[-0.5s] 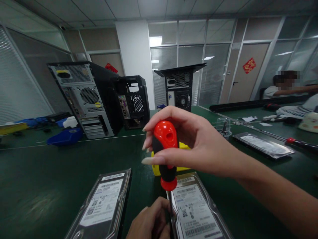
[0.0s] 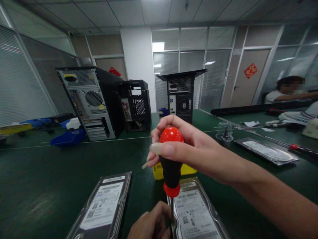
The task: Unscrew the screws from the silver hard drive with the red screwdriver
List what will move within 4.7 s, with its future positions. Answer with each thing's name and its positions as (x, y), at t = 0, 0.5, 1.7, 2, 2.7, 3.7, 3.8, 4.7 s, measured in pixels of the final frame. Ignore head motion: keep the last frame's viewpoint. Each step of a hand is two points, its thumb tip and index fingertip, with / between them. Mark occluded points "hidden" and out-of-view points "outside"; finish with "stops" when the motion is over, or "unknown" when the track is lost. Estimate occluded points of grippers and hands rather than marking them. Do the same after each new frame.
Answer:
red and black screwdriver: (172, 176) (170, 171) (171, 174) (174, 175) (167, 174) (171, 166) (171, 166) (172, 177)
right hand: (157, 147)/(154, 132) (166, 130)/(149, 133) (163, 145)/(153, 136) (159, 149)/(161, 136) (152, 156)/(144, 129) (158, 148)/(148, 127) (158, 149)/(150, 127) (150, 163)/(143, 131)

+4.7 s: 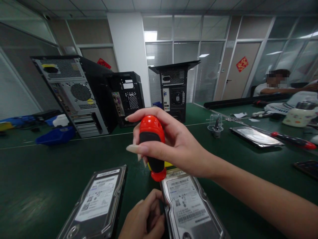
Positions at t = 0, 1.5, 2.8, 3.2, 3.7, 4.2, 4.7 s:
red and black screwdriver: (157, 164) (163, 159) (166, 157) (168, 156) (161, 162) (164, 165) (162, 160)
left hand: (162, 219)/(167, 213) (161, 216)/(167, 211) (162, 216)/(167, 210) (162, 215)/(167, 211) (162, 217)/(167, 210) (164, 215)/(168, 209) (172, 220)/(168, 206)
right hand: (134, 152)/(127, 122) (159, 113)/(147, 121) (149, 133)/(154, 123) (151, 135)/(147, 116) (143, 140)/(134, 118) (138, 146)/(142, 127) (148, 130)/(138, 120)

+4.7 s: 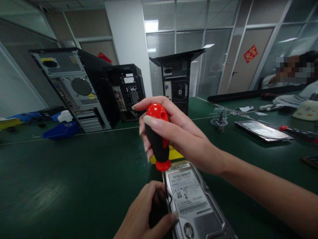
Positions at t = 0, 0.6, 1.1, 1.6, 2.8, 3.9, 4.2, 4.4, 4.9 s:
right hand: (145, 119)/(135, 109) (140, 126)/(140, 111) (140, 128)/(137, 111) (152, 113)/(134, 109) (150, 117)/(146, 119) (144, 138)/(149, 119) (156, 112)/(141, 118) (157, 108)/(133, 121) (144, 125)/(145, 120)

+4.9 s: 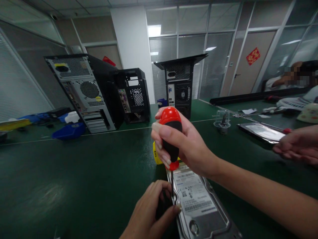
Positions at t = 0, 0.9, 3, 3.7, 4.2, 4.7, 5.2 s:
red and black screwdriver: hidden (219, 144) (216, 173) stops
small screw: hidden hidden hidden (193, 232) outside outside outside
left hand: (177, 206)/(174, 199) (177, 207)/(175, 198) (172, 182)/(159, 190) (172, 202)/(169, 204) (175, 216)/(174, 227) (174, 218)/(173, 229) (174, 219)/(174, 228)
right hand: (159, 125)/(157, 121) (186, 112)/(186, 114) (172, 155)/(172, 148) outside outside outside outside

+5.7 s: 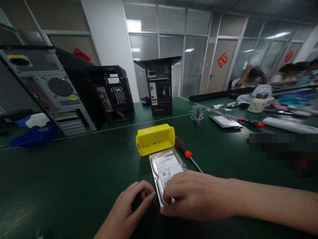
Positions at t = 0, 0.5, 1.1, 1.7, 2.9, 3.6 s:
red and black screwdriver: (188, 154) (188, 154) (192, 151) (167, 153) (163, 156) (153, 167)
left hand: (154, 194)/(155, 200) (158, 211)/(157, 205) (165, 216)/(163, 205) (166, 217)/(163, 211) (166, 220)/(165, 212) (166, 220)/(164, 212)
right hand: (167, 218)/(168, 210) (173, 200)/(161, 197) (181, 142)/(180, 139) (159, 145)/(168, 111) (153, 160)/(159, 103) (125, 164)/(131, 131)

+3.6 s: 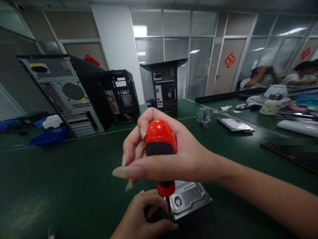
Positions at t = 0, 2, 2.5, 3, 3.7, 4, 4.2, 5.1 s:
red and black screwdriver: (165, 177) hidden hidden hidden hidden (161, 167) hidden hidden
left hand: (173, 228)/(171, 220) (173, 225)/(168, 217) (172, 224)/(167, 218) (175, 230)/(174, 220) (174, 231)/(173, 221) (174, 228)/(174, 219) (176, 228)/(174, 220) (181, 226)/(175, 219)
right hand: (136, 171)/(143, 137) (142, 116)/(115, 151) (147, 118)/(137, 135) (135, 131)/(137, 133) (142, 127)/(134, 136) (144, 128)/(148, 130) (138, 131)/(144, 130) unknown

